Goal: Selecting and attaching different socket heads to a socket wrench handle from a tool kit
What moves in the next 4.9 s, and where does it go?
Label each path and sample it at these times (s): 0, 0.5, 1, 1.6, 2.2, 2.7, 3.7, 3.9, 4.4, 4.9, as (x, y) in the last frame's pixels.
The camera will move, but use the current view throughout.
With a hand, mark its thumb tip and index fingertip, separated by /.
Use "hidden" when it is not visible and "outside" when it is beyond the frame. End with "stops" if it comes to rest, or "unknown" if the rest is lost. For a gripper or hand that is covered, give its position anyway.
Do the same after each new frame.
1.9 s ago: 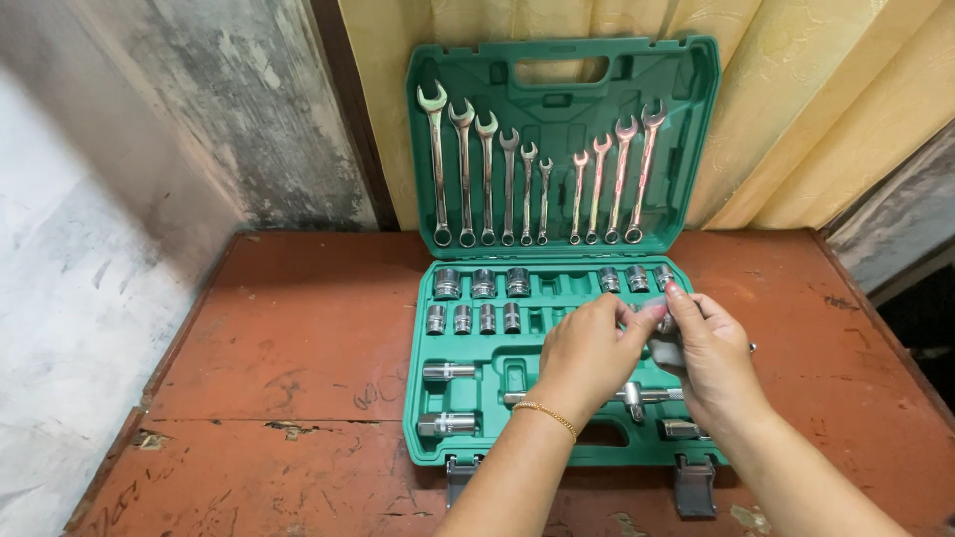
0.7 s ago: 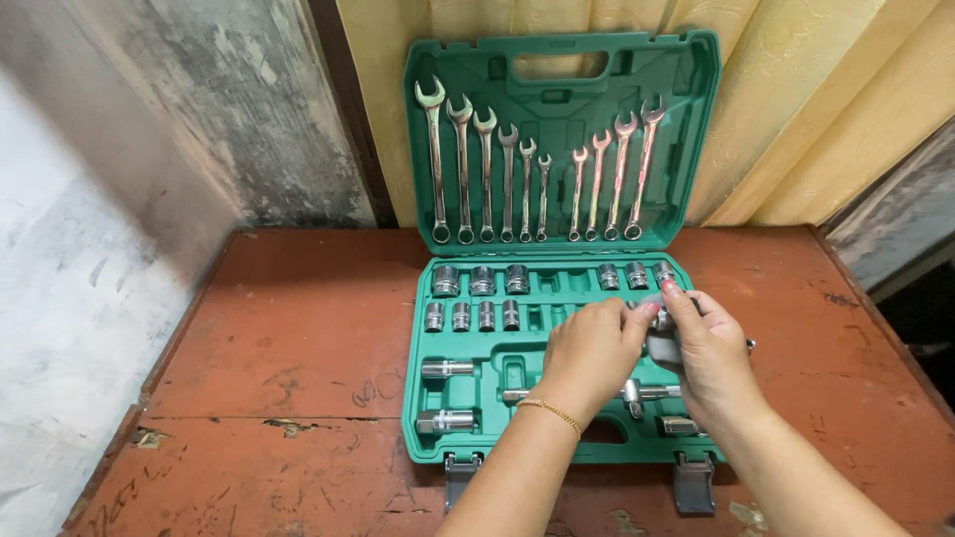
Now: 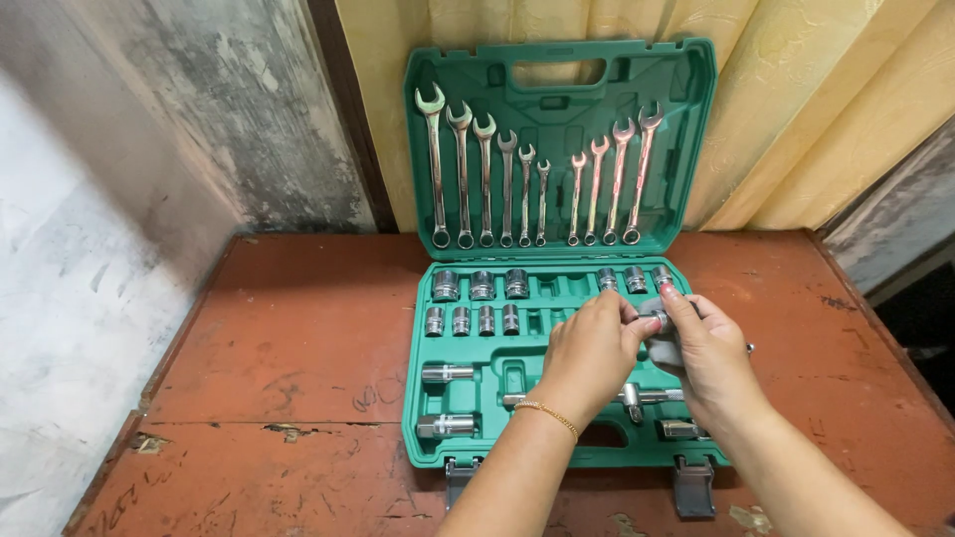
left hand: (654, 320)/(630, 325) (646, 324)/(631, 312) (652, 326)/(633, 313) (652, 300)/(622, 335) (642, 302)/(622, 341) (645, 304)/(622, 342) (649, 322)/(626, 324) (652, 335)/(631, 321) (649, 308)/(625, 346) (651, 322)/(629, 321)

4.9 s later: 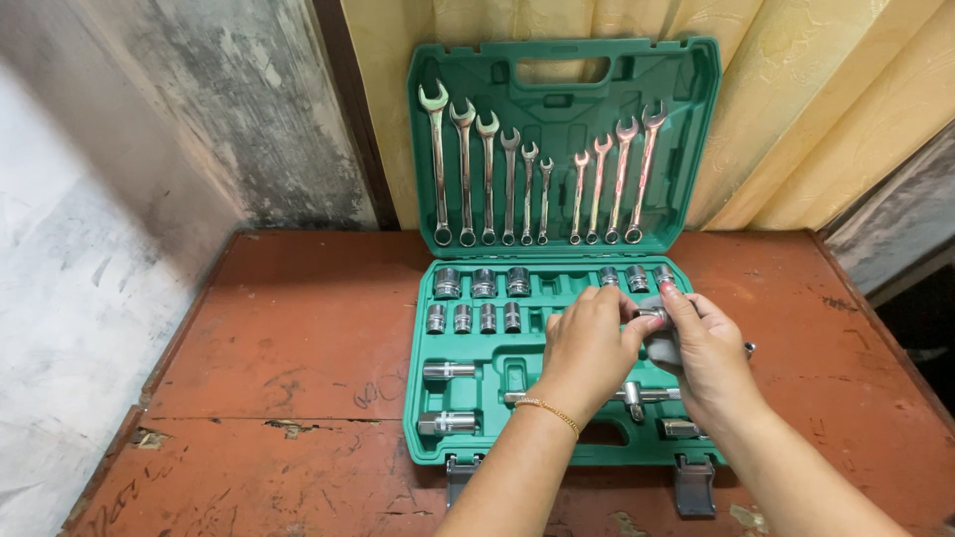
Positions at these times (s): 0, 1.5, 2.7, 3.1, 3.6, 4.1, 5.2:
grey metal tool body with black knob: (664, 340) (662, 339) (652, 358) (659, 360) (655, 362) stops
chrome socket: (649, 313) (647, 313) (645, 339) (640, 339) (635, 340) (630, 336) (631, 331)
left hand: (654, 321)/(632, 320) (650, 325)/(631, 312) (640, 310)/(629, 353) (651, 319)/(626, 352) (654, 355)/(624, 339) (641, 337)/(626, 336) (630, 337)/(632, 322)
right hand: (663, 287)/(663, 311) (664, 288)/(666, 311) (650, 303)/(647, 319) (655, 302)/(652, 334) (644, 311)/(647, 328) (641, 311)/(641, 329) (646, 327)/(632, 342)

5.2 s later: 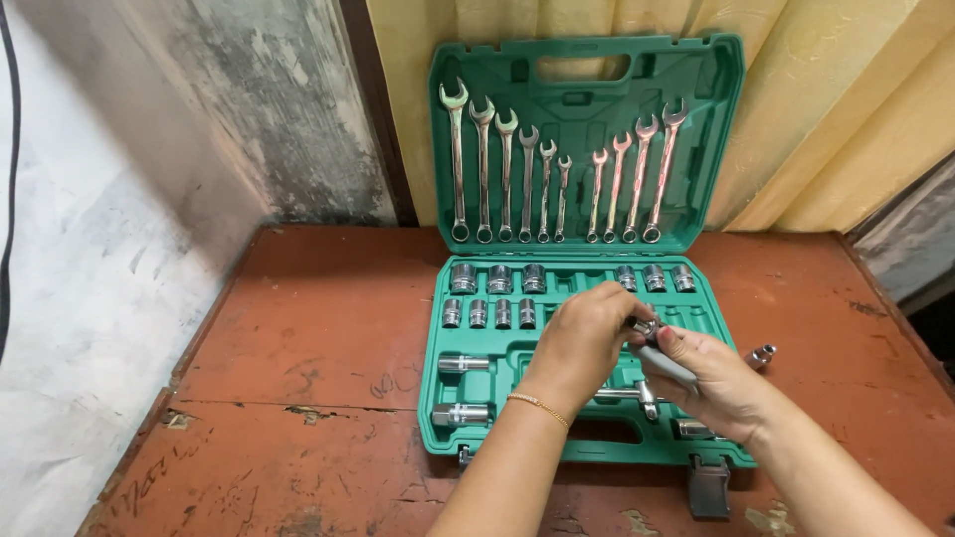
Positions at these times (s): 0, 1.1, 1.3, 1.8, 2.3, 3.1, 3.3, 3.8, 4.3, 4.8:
grey metal tool body with black knob: (666, 361) (650, 357) (652, 346) (668, 349) (671, 344) (673, 340) (674, 338) (679, 331) (670, 336) (661, 336)
left hand: (643, 333)/(646, 319) (624, 305)/(612, 300) (617, 292)/(606, 317) (662, 325)/(633, 325) (648, 313)/(639, 328) (648, 320)/(639, 320) (654, 333)/(649, 315) (641, 320)/(631, 306) (641, 332)/(647, 307) (631, 322)/(629, 315)
right hand: (660, 326)/(646, 341) (637, 319)/(629, 321) (643, 312)/(641, 318) (660, 317)/(666, 330) (659, 304)/(663, 318) (664, 304)/(667, 317) (665, 304)/(671, 316) (663, 302)/(670, 310) (665, 309)/(661, 314) (641, 321)/(644, 312)

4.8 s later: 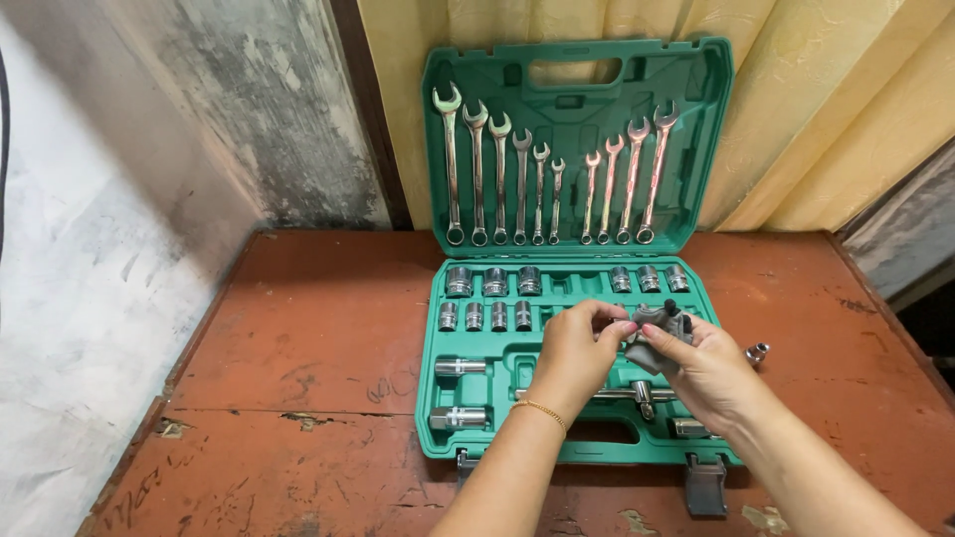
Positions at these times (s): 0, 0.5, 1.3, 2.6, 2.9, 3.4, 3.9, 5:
grey metal tool body with black knob: (657, 337) (646, 343) (638, 354) (655, 337) stops
chrome socket: (628, 333) (604, 343) (603, 347) (624, 328) (634, 325) (635, 322) (635, 321) (627, 328)
left hand: (627, 323)/(624, 316) (602, 321)/(598, 348) (600, 325)/(601, 349) (626, 311)/(619, 338) (638, 332)/(637, 317) (641, 329)/(639, 310) (639, 331)/(639, 310) (625, 311)/(621, 332)
right hand: (636, 322)/(639, 313) (621, 346)/(619, 321) (621, 347)/(616, 330) (643, 328)/(641, 319) (652, 324)/(646, 322) (656, 318)/(651, 316) (657, 321)/(654, 321) (650, 324)/(648, 320)

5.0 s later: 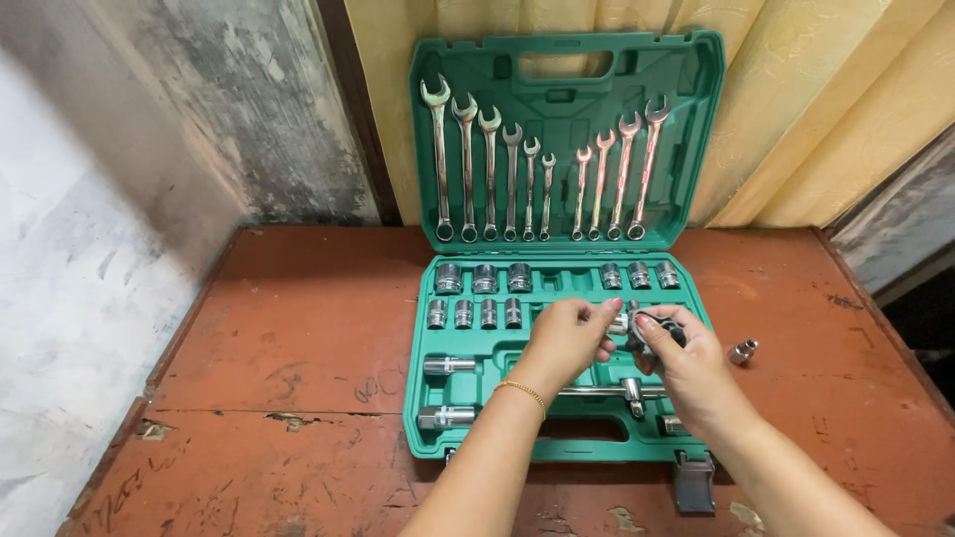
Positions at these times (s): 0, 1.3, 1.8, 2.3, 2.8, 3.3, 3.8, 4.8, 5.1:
left hand: (616, 305)/(612, 326) (624, 321)/(620, 305) (628, 308)/(609, 336) (624, 314)/(621, 320) (629, 321)/(632, 303) (626, 306)/(622, 324) (618, 296)/(616, 321) (626, 333)/(626, 311) (616, 292)/(608, 338)
right hand: (641, 318)/(639, 314) (662, 308)/(652, 315) (634, 317)/(634, 323) (641, 315)/(642, 322) (673, 304)/(652, 318) (645, 317)/(643, 317) stops

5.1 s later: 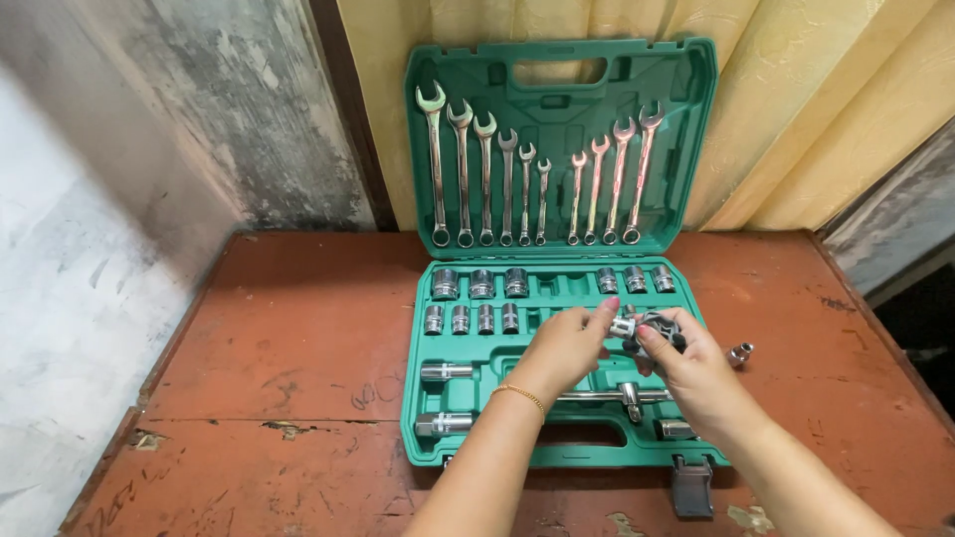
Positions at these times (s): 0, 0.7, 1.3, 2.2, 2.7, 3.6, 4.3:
left hand: (615, 298)/(607, 344) (629, 321)/(622, 321) (623, 316)/(608, 358) (629, 334)/(625, 323) (627, 334)/(624, 324) (624, 326)/(621, 328) (627, 334)/(623, 315)

